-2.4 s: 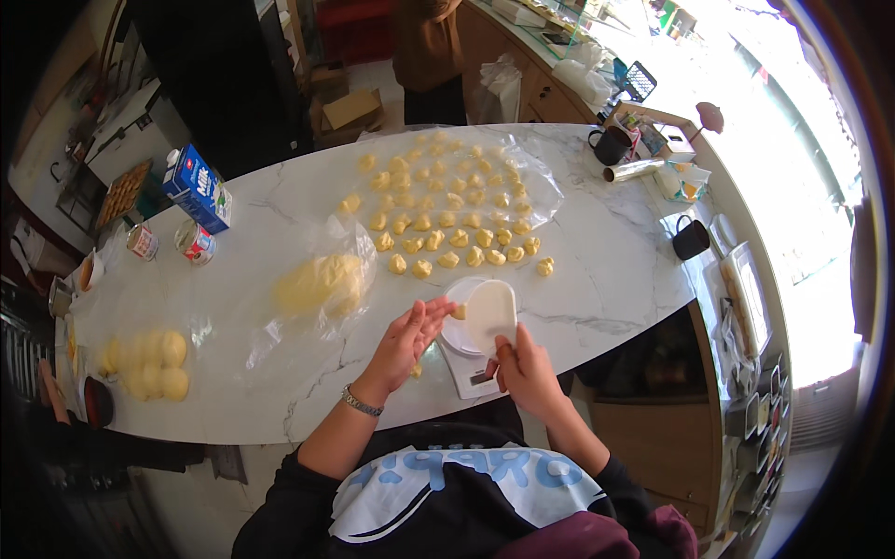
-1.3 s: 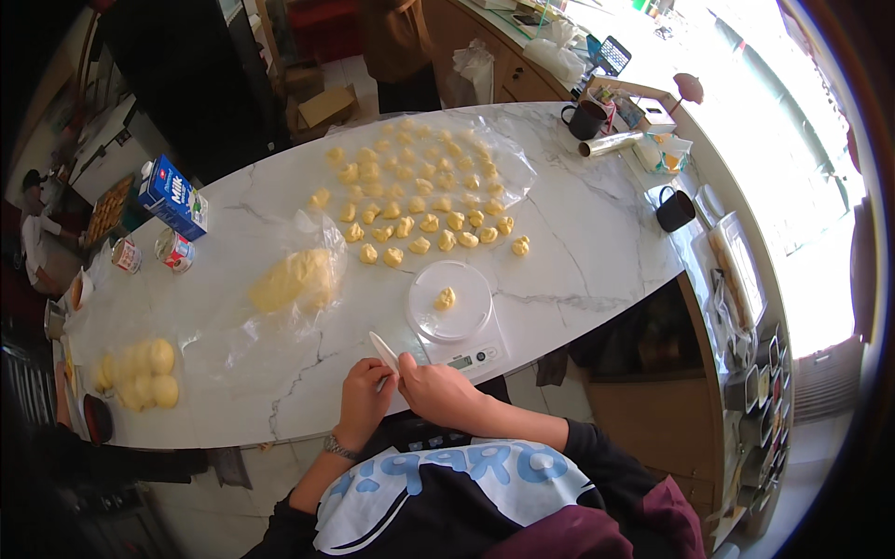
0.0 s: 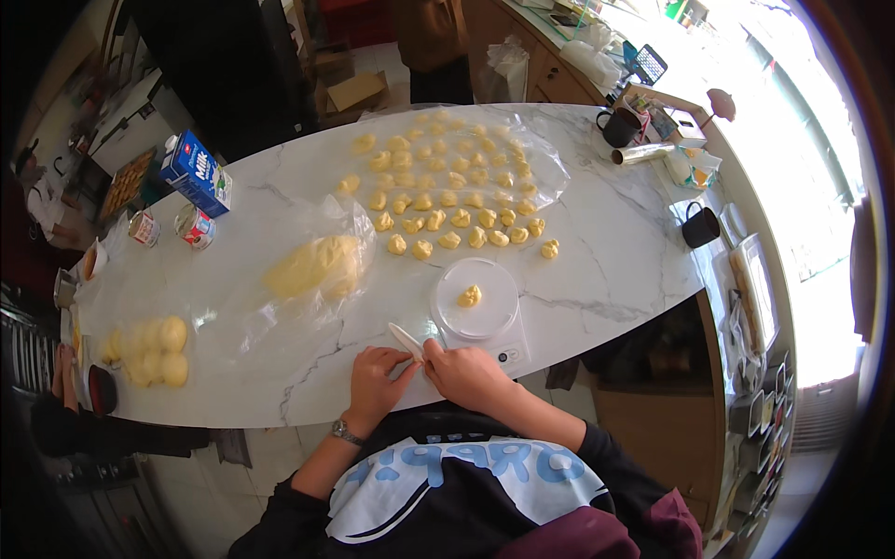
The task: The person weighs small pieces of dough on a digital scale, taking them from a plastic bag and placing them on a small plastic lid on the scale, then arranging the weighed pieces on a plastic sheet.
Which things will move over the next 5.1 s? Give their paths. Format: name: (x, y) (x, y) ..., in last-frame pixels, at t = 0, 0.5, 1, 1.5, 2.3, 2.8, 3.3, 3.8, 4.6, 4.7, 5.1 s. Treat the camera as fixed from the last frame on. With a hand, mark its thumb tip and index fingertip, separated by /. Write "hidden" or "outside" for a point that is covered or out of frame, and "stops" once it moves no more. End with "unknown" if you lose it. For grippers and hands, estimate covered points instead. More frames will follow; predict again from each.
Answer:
white plastic dough scraper: (407, 340) (504, 319) (577, 313) (594, 289) (591, 277) (589, 276) (582, 275) (581, 256) (585, 237) stops
yellow dough ball: (470, 296) (470, 296) (470, 296) (470, 296) (460, 278) (395, 274) stops
tiny yellow dough scrap: (417, 361) (434, 344) (452, 326) (472, 306) stops
left hand: (416, 366)/(409, 361) (423, 366)/(419, 361) (458, 314)/(469, 296) (453, 293)/(472, 279) (458, 282)/(459, 271) (435, 356)/(431, 345) (476, 320)/(480, 305) (390, 364)/(386, 344) (393, 360)/(382, 336) stops
right hand: (427, 367)/(438, 359) (509, 348)/(513, 348) (575, 332)/(570, 339) (592, 303)/(583, 310) (586, 291)/(579, 299) (585, 291)/(578, 300) (580, 289)/(575, 298) (568, 275)/(601, 258) (579, 262)/(591, 249) (579, 261)/(591, 249) (574, 258)/(586, 241)

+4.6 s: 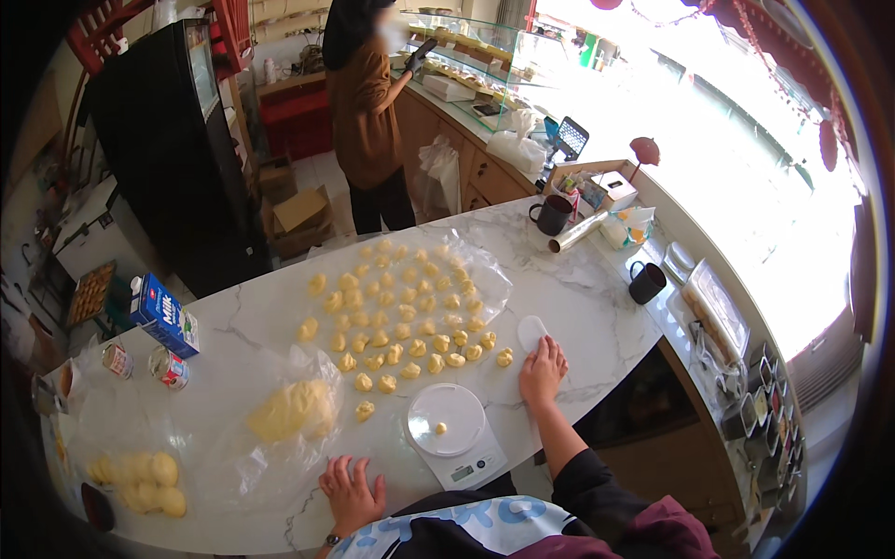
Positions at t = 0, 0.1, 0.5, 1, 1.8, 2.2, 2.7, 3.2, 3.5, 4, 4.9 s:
left hand: (380, 482)/(364, 463) (380, 482)/(363, 463) (380, 481)/(365, 461) (382, 481)/(366, 462) (386, 479)/(369, 462) (387, 478)/(369, 460) (387, 478)/(370, 461) (386, 475)/(370, 458) (386, 474)/(371, 458) (397, 437)/(367, 403) (398, 433)/(379, 407)
right hand: (534, 355)/(543, 340) (534, 355)/(543, 340) (529, 354)/(536, 335) (492, 369)/(507, 341) (442, 363)/(450, 329) (422, 369)/(425, 340) (413, 375)/(415, 335) (410, 379)/(392, 349) (386, 392)/(375, 360) (497, 372)/(530, 336) (482, 340)/(470, 320)

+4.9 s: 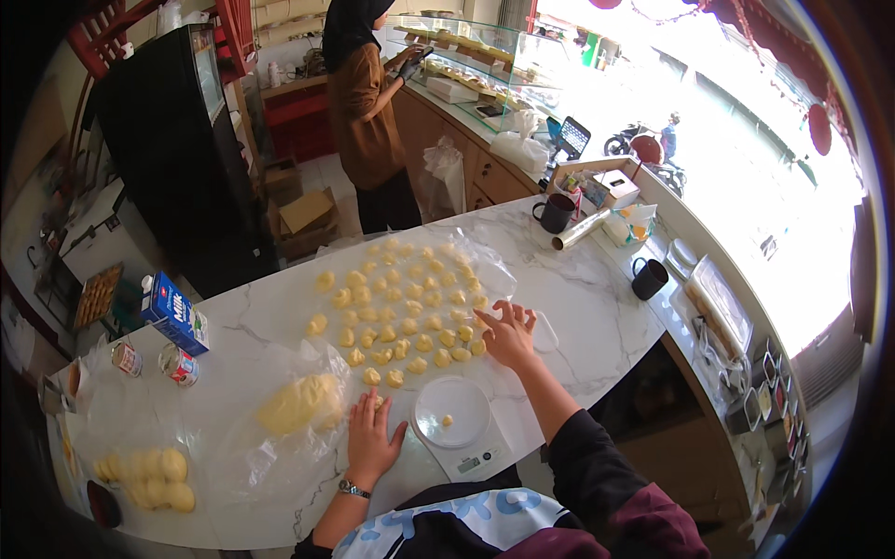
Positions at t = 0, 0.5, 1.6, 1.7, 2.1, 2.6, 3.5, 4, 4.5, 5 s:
left hand: (406, 426)/(387, 401) (409, 424)/(391, 400) (393, 414)/(370, 389) (389, 417)/(372, 394) (392, 420)/(375, 394) (398, 424)/(380, 395) (406, 426)/(389, 403) unknown
right hand: (488, 335)/(476, 315) (462, 355)/(450, 335) (396, 379)/(379, 353) (379, 379)/(361, 350) (447, 349)/(465, 312) (491, 363)/(508, 338) (484, 306)/(478, 288) (459, 315)/(456, 298) (428, 324)/(428, 305) (403, 333)/(404, 311)

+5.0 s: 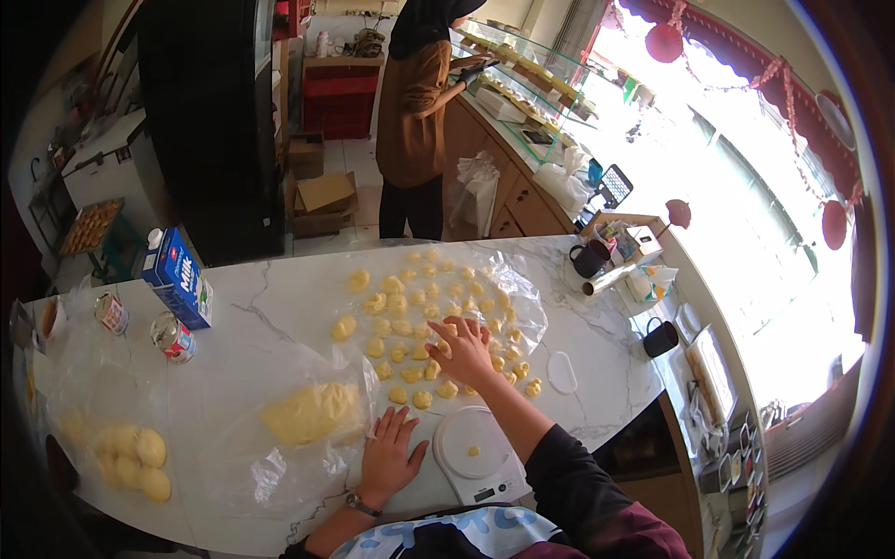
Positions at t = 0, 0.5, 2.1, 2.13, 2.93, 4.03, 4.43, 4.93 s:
right hand: (430, 350)/(433, 327) (400, 350)/(400, 327) (435, 300)/(454, 281) (437, 299)/(457, 281) (455, 305)/(483, 293) (404, 288)/(403, 268) (520, 336)/(543, 313) (546, 383)/(559, 368)

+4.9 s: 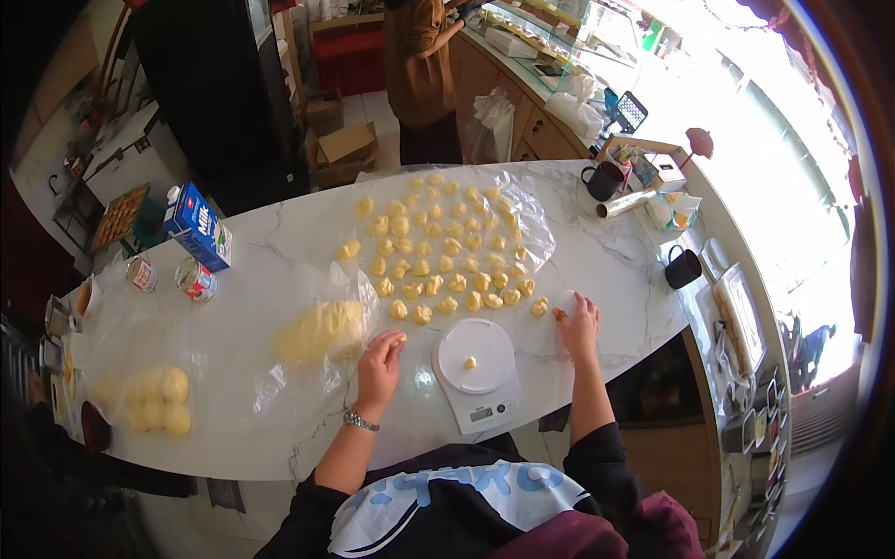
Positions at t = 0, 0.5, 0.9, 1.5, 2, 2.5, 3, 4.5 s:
white plastic dough scraper: (569, 307) (575, 332) (570, 344) (567, 371) (560, 373) (561, 367) (555, 363) (411, 382)
yellow dough ball: (421, 314) (391, 365) (405, 376) (413, 385) (432, 365) (398, 399) (474, 355) (414, 412)
left hand: (399, 346)/(399, 335) (387, 365)/(386, 354) (394, 383)/(389, 375) (410, 390)/(402, 377) (429, 377)/(416, 363) (404, 406)/(392, 393) (439, 369)/(432, 351) (423, 422)/(410, 412)
right hand: (560, 310)/(574, 295) (560, 341)/(575, 322) (550, 352)/(573, 323) (549, 376)/(572, 338) (545, 359)/(568, 338) (556, 345)/(572, 341) (547, 341)/(562, 335) (430, 400)/(425, 373)

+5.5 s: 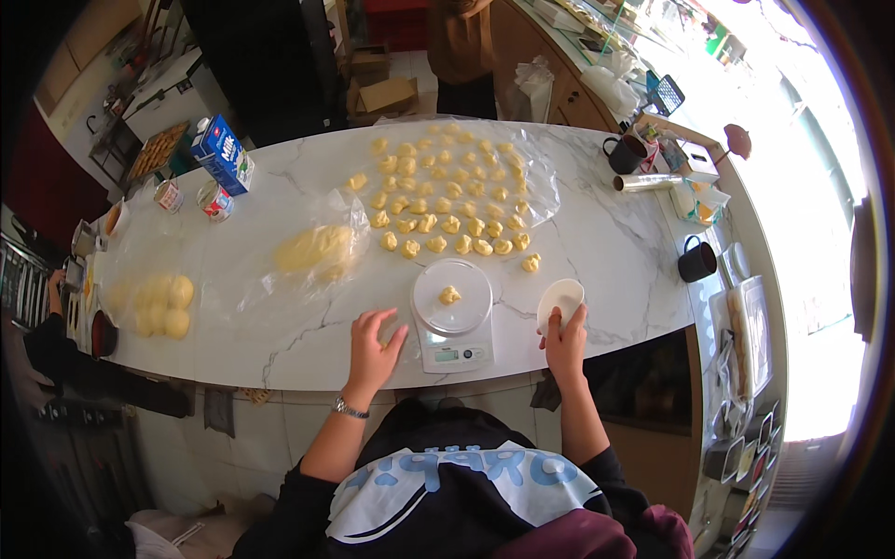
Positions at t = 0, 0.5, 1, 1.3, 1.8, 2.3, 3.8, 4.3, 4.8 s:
white plastic dough scraper: (559, 305) (567, 313) (565, 312) (565, 313) (565, 313) (562, 315) (566, 300) (418, 336) (472, 294)
yellow dough ball: (449, 295) (449, 295) (449, 295) (449, 295) (450, 289) (531, 262) stops
tiny yellow dough scrap: hidden (383, 327) (340, 280) (329, 277) (333, 280) (333, 280) hidden hidden hidden
clear plastic dough bag: (305, 256) (305, 256) (305, 256) (305, 256) (305, 256) (305, 256) (305, 256) (305, 256) (311, 218)
left hand: (402, 330)/(396, 317) (376, 339)/(377, 325) (340, 287)/(336, 285) (333, 286)/(332, 279) (460, 292)/(458, 279) (479, 261)/(484, 258) (367, 292)/(364, 277) (220, 298)/(228, 305) (316, 218)/(322, 211)
right hand: (554, 310)/(564, 310) (567, 310)/(568, 310) (564, 312)/(566, 313) (561, 313)/(564, 314) (561, 314)/(564, 315) (560, 315)/(563, 318) (566, 300)/(570, 296) (430, 344)/(434, 333) (485, 291)/(486, 297)

